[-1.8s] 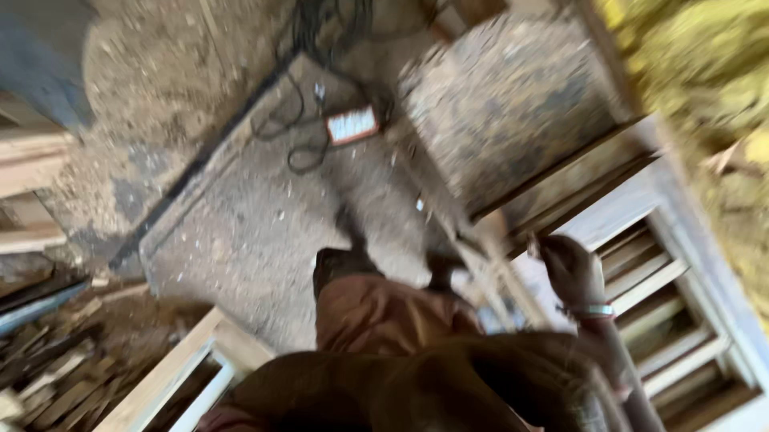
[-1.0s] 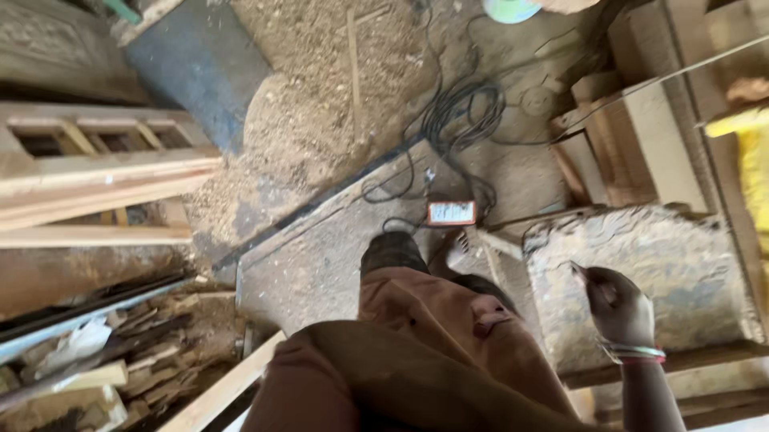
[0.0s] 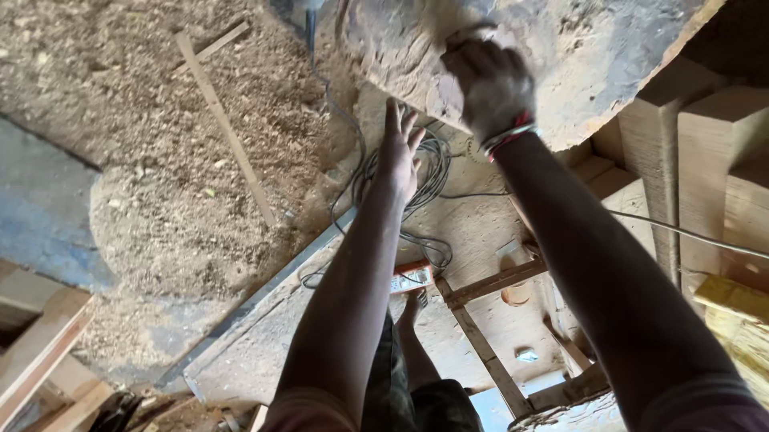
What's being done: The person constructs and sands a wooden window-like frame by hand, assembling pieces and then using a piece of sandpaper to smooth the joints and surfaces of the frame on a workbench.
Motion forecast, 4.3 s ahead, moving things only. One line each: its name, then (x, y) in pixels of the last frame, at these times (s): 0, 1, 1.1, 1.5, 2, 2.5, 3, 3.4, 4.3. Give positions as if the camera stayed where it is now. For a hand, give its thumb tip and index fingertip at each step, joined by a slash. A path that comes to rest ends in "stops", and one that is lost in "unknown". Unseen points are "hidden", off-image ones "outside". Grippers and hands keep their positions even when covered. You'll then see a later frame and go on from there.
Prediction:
small flat putty scraper: (457, 43) (463, 47) (464, 101) (462, 113) (488, 51) (489, 72) (490, 91) (464, 151) outside
left hand: (387, 87)/(408, 93) (398, 84)/(408, 102) (398, 87)/(404, 100) (403, 83)/(406, 98) (404, 84)/(410, 100) (404, 84)/(408, 97) (400, 88)/(402, 100) (396, 78)/(402, 99) (428, 333)/(409, 312)
right hand: (449, 43)/(431, 35) (498, 64)/(464, 46) (484, 86)/(451, 78) (463, 93)/(443, 88) (504, 75)/(466, 57) (484, 80)/(473, 77) (509, 93)/(490, 72) (478, 148)/(462, 141) outside

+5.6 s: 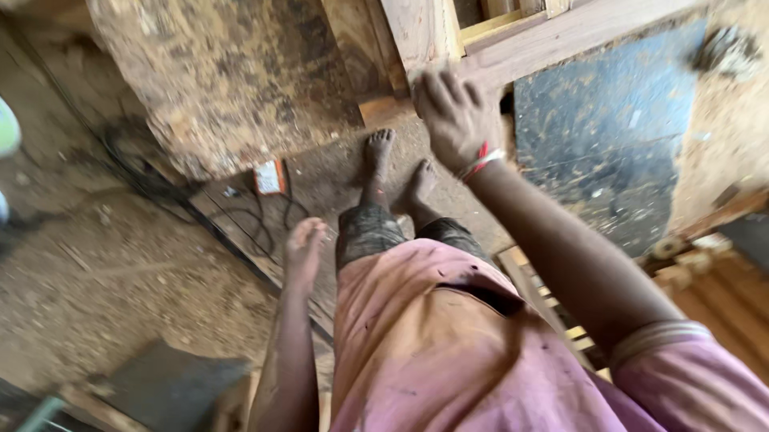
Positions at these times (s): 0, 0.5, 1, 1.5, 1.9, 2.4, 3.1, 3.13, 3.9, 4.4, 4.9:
small flat putty scraper: (418, 77) (444, 82) (420, 61) (446, 95) (439, 63) (425, 106) (447, 102) (457, 87) (441, 59) (421, 96) (444, 102)
left hand: (322, 227)/(322, 222) (329, 283)/(331, 280) (317, 223)/(320, 220) (300, 230)/(302, 228) (301, 214)/(303, 213) (302, 226)/(303, 225) (301, 210)/(303, 210) (301, 210)/(303, 209) (301, 210)/(303, 208) (303, 225)/(304, 223) (309, 206)/(312, 205)
right hand: (446, 110)/(419, 87) (470, 95)/(445, 80) (449, 87)/(428, 78) (463, 101)/(443, 88) (464, 96)/(441, 86) (443, 105)/(424, 92) (468, 96)/(447, 95) (470, 90)/(451, 91) (446, 78)/(423, 86) (451, 99)/(428, 84) (458, 93)/(445, 95)

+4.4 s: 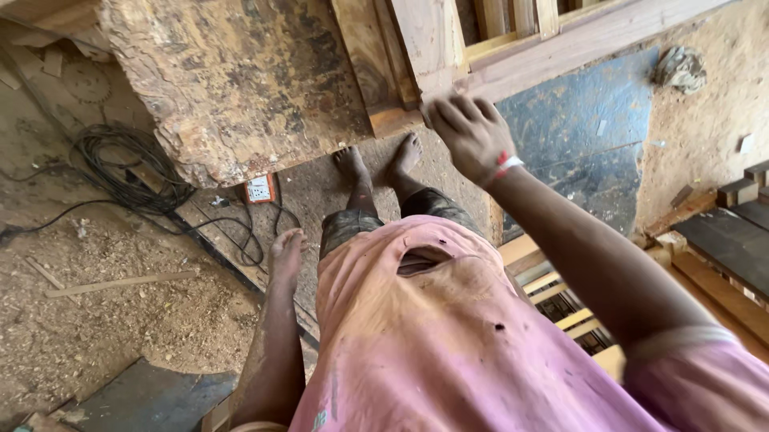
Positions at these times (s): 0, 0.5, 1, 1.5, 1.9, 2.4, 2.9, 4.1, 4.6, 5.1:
small flat putty scraper: (427, 109) (446, 115) (436, 108) (469, 111) (482, 138) (422, 94) (427, 100) (445, 39) (426, 88) (452, 113)
left hand: (301, 233)/(301, 231) (307, 214)/(309, 213) (310, 218)/(311, 215) (452, 139)/(417, 97) (453, 143)/(410, 95) (394, 207)/(393, 187) (344, 202)/(341, 191) (337, 201)/(336, 190) (355, 185)/(354, 177) (415, 139)/(393, 82)
right hand: (455, 112)/(434, 99) (460, 106)/(447, 108) (454, 116)/(436, 110) (480, 112)/(472, 107) (490, 141)/(482, 129) (456, 107)/(425, 97) (459, 105)/(439, 102) (459, 60)/(437, 54) (452, 91)/(430, 93) (469, 84)/(447, 80)

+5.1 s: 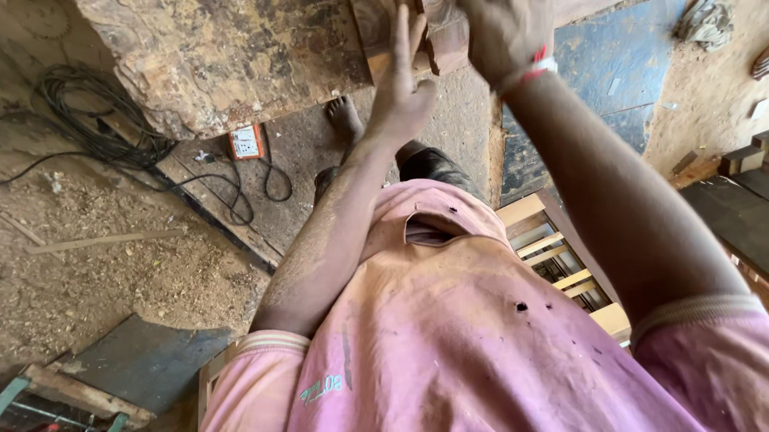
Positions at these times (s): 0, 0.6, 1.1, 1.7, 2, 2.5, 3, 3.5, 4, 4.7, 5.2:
small flat putty scraper: (465, 54) (498, 91) (501, 28) (539, 44) (478, 31) (433, 44) (477, 75) (394, 104) (593, 80) outside outside
left hand: (420, 86)/(396, 13) (417, 87)/(388, 20) (431, 130)/(407, 59) (415, 106)/(459, 67) (359, 161)/(377, 110) (324, 189)/(306, 144) (312, 183)/(304, 152) (323, 150)/(321, 123) (466, 67)/(467, 30) (519, 46)/outside (520, 43)/outside
right hand: (487, 18)/(460, 13) (515, 100)/(502, 88) (501, 58)/(491, 36) (552, 61)/(538, 48) (498, 52)/(482, 37) (458, 64)/(447, 45) (495, 72)/(476, 62) (414, 120)/(407, 104) (607, 73)/(599, 63) outside outside

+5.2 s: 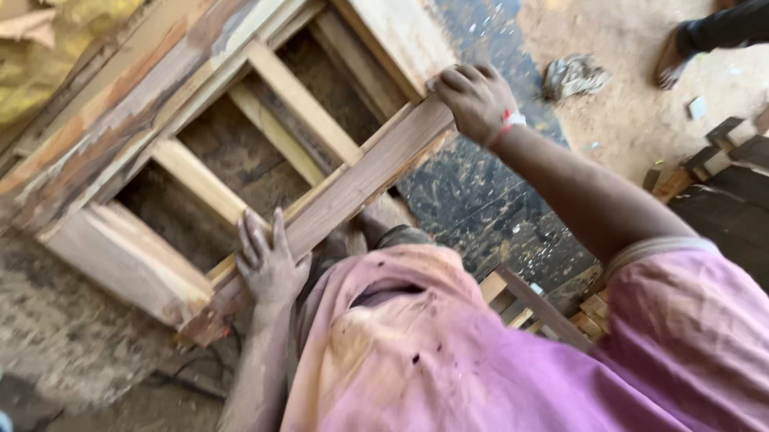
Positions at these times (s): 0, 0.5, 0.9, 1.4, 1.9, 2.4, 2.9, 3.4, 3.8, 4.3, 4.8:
small flat putty scraper: (435, 85) (451, 118) (452, 119) (440, 85) (434, 109) outside outside outside outside outside outside
left hand: (309, 255)/(276, 209) (308, 256)/(274, 210) (307, 258)/(276, 212) (307, 261)/(276, 216) (311, 258)/(275, 211) (372, 148)/(308, 134) (369, 142)/(306, 140) (360, 109)/(303, 95) (328, 27)/outside (327, 42)/outside (328, 40)/outside
right hand: (461, 98)/(441, 91) (459, 104)/(441, 102) (463, 107)/(450, 109) (458, 96)/(439, 99) (446, 106)/(434, 110) outside outside outside outside outside outside

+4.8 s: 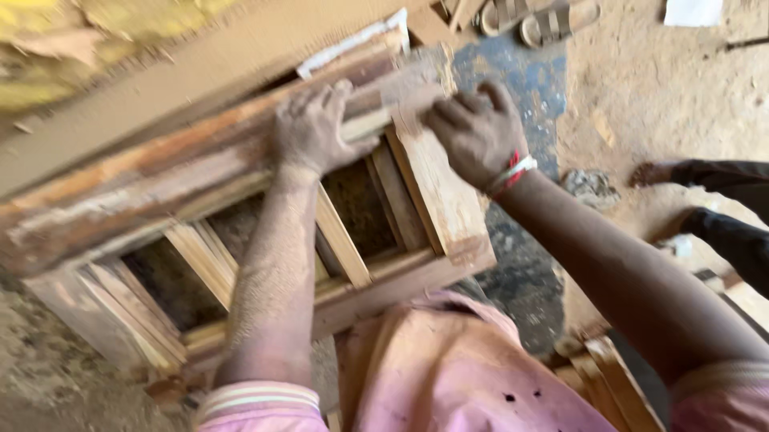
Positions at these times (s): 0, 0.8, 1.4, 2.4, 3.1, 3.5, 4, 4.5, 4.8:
small flat putty scraper: (425, 115) (428, 79) (381, 154) (456, 104) (453, 108) (442, 102) (437, 117) (426, 110) (421, 115)
right hand: (436, 131)/(416, 120) (453, 106)/(427, 103) (411, 148)/(403, 147) (474, 117)/(476, 93) (461, 124)/(455, 119) (479, 110)/(454, 108) (457, 126)/(444, 112) (440, 127)/(428, 123) (432, 129)/(411, 120)

